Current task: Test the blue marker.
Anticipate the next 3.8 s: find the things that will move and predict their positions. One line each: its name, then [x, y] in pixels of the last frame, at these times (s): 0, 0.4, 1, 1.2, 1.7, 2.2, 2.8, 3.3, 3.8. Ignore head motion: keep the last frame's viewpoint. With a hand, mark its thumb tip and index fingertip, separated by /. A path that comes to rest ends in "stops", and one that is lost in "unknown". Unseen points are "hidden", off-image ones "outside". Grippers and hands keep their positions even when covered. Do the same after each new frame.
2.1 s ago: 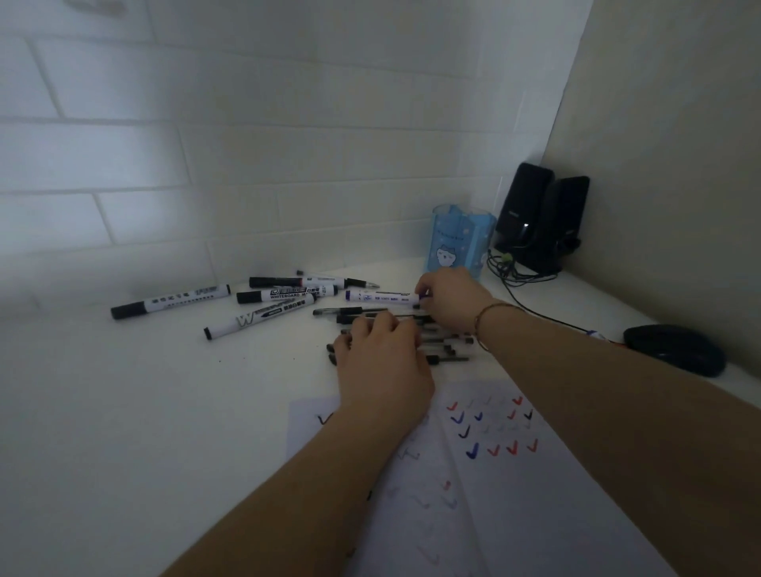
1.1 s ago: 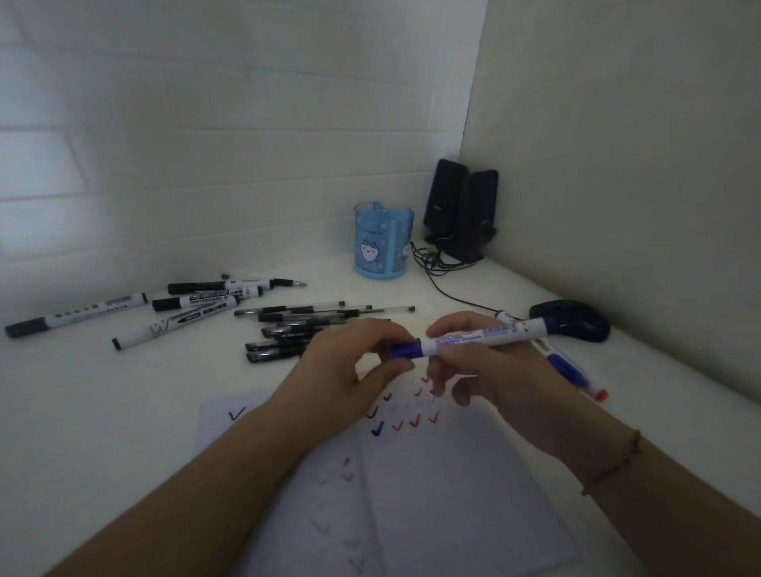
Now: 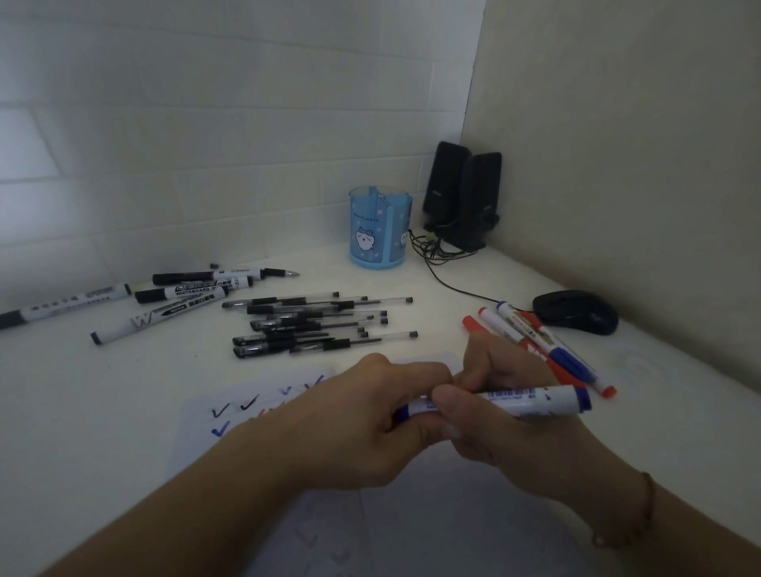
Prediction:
blue-capped whiteboard marker: [493, 402] [521, 392] [518, 360] [512, 365] [538, 350] [487, 366] [484, 371] [474, 364] [489, 346]
left hand: [460, 410]/[439, 415] [463, 441]/[441, 400] [398, 370]/[409, 333] [394, 371]/[410, 344] [401, 373]/[412, 341] [412, 381]/[422, 354] [407, 362]/[430, 358] [399, 353]/[420, 341] [386, 357]/[389, 330]
right hand: [434, 415]/[450, 400] [453, 381]/[484, 390] [455, 356]/[489, 372] [452, 365]/[483, 380] [466, 345]/[488, 353] [476, 366]/[466, 358] [466, 350]/[469, 366] [439, 398]/[433, 352] [474, 352]/[486, 335]

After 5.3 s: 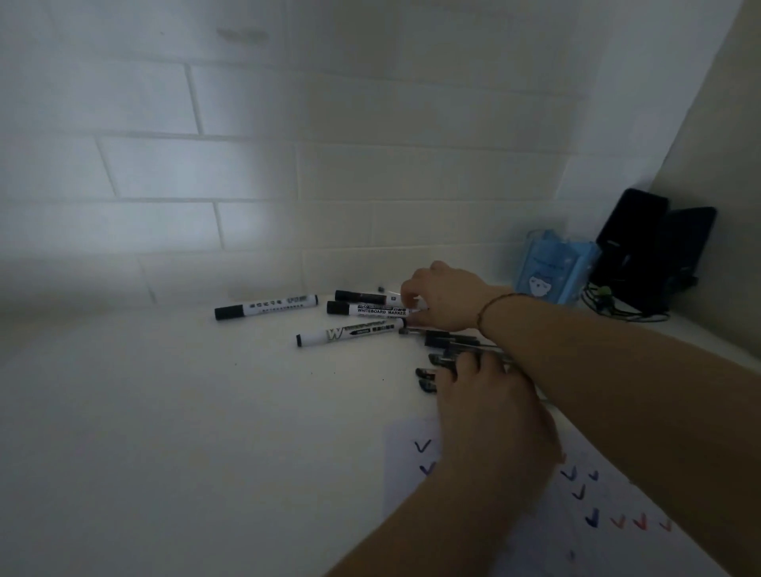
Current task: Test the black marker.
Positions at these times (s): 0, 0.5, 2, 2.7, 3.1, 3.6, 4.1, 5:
black-capped whiteboard marker: [377, 310] [465, 274] outside outside outside outside outside outside
left hand: [534, 399]/[517, 377] [551, 388]/[528, 379] [658, 457]/[679, 423] [654, 453]/[658, 430] [723, 485]/[706, 461] [726, 489]/[705, 456] [698, 446]/[664, 379] [589, 407]/[574, 422]
right hand: [404, 315]/[407, 301] [494, 297]/[501, 306] [717, 463]/outside outside outside outside outside outside

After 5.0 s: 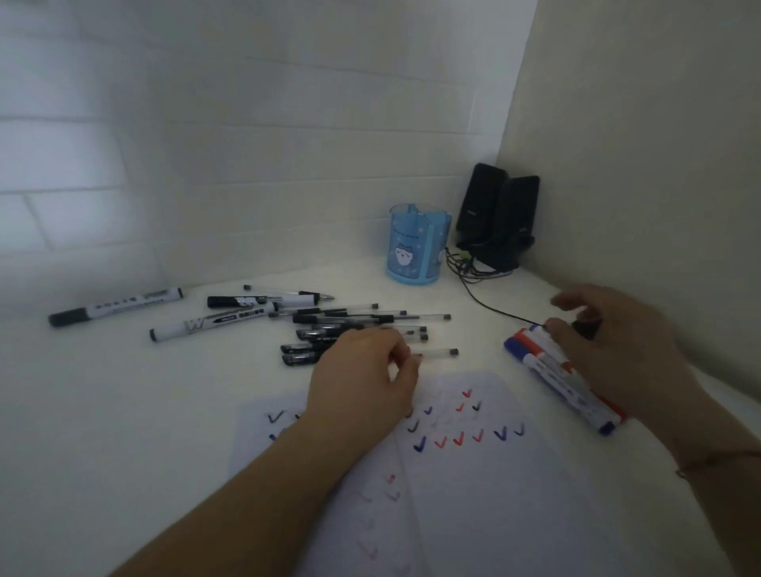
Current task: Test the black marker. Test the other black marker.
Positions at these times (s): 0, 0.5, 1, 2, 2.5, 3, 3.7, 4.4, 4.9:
black-capped whiteboard marker: [585, 330] hidden hidden [587, 360] stops
marker with half-black, half-white barrel: [263, 300] [256, 301] [314, 229] [506, 386] [545, 404] [582, 398] [503, 435] [535, 386] [545, 391]
left hand: [417, 353]/[406, 368] [371, 366]/[352, 339] [384, 342]/[368, 352] [474, 395]/[475, 355] [512, 406]/[494, 406] [415, 350]/[442, 337] [424, 360]/[443, 336] [453, 385]/[460, 357] [475, 388]/[495, 342]
right hand: [547, 320]/[548, 301] [266, 298]/[265, 287] [310, 241]/[318, 234] [518, 398]/[502, 374] [510, 411]/[522, 404] [552, 406]/[528, 391] [445, 444]/[467, 448] [538, 386]/[504, 376] [550, 369]/[512, 386]

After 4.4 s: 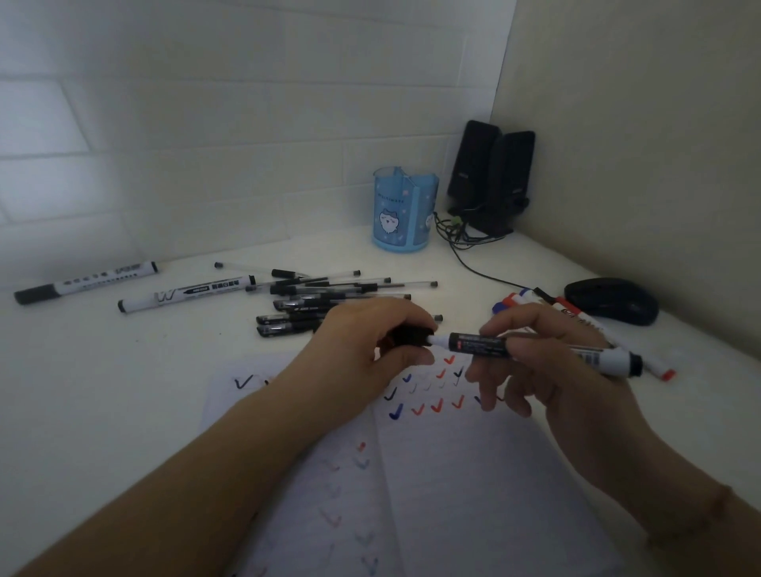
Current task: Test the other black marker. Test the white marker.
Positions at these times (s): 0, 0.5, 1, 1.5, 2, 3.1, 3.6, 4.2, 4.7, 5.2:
marker with half-black, half-white barrel: [517, 349] [526, 351] [496, 324] outside outside hidden hidden hidden hidden hidden
white-capped marker with a W logo: [187, 293] [187, 293] [187, 293] [187, 293] [187, 293] [187, 293] [170, 298] [352, 242] [433, 363] [494, 325]
left hand: [433, 351]/[440, 321] [453, 352]/[475, 303] [448, 348]/[452, 312] outside/[646, 501] outside [388, 352]/[371, 330] unknown
right hand: [517, 346]/[484, 339] [527, 326]/[490, 347] [534, 312]/[531, 310] outside outside [391, 299]/[390, 278] [161, 292]/[165, 275] [338, 244]/[337, 244] [396, 364]/[397, 352] [478, 326]/[455, 296]

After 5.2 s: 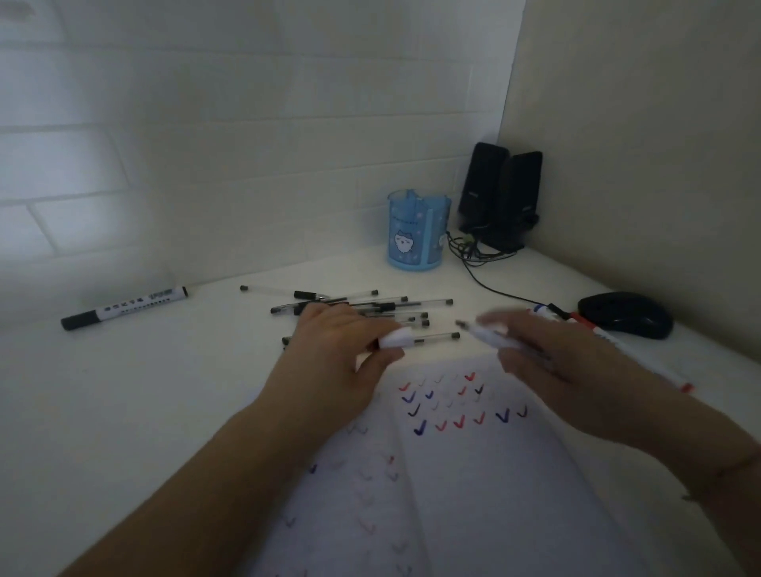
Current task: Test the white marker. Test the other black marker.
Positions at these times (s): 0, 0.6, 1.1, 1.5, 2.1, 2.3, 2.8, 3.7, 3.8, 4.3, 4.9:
white-capped marker with a W logo: [511, 344] [505, 366] [493, 397] [522, 364] [497, 363] [492, 365] [507, 315] hidden hidden hidden hidden
black-capped white marker with Chinese lettering: [125, 308] [125, 308] [125, 308] [125, 308] [125, 308] [125, 308] [125, 308] [125, 308] [125, 308] [126, 303] [283, 250]
left hand: [404, 345]/[406, 329] [403, 350]/[407, 342] [406, 361]/[410, 342] [409, 360]/[414, 341] [425, 355]/[439, 353] [420, 354]/[437, 353] [409, 348]/[405, 306] [315, 308]/[309, 303] [266, 303]/[253, 298] [173, 320]/[159, 299] [279, 262]/[265, 258]
right hand: [496, 346]/[472, 317] [445, 379]/[442, 380] [440, 421]/[460, 421] [493, 360]/[475, 353] [483, 342]/[453, 357] [471, 342]/[448, 359] [527, 325]/[491, 292] [435, 335]/[435, 325] [380, 319]/[380, 308] [174, 287]/[160, 277] [319, 234]/[310, 242]

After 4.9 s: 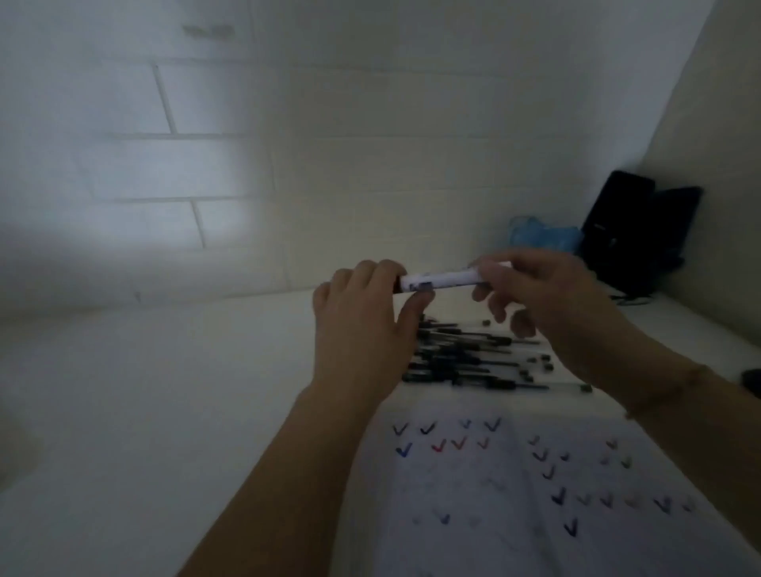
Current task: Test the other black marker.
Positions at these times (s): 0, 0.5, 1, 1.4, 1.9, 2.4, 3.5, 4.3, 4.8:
black-capped white marker with Chinese lettering: [442, 280] outside [752, 515] outside [759, 487] outside hidden hidden hidden
left hand: [426, 288]/[407, 280] [662, 491]/[652, 468] [567, 430]/[592, 396] [573, 433]/[586, 408] [611, 453]/[612, 422] [615, 438]/[641, 429] outside unknown
right hand: [478, 265]/[466, 272] [699, 488]/[727, 490] [640, 486]/[663, 505] [635, 470]/[675, 498] [746, 475]/[693, 450] outside/[703, 452] unknown

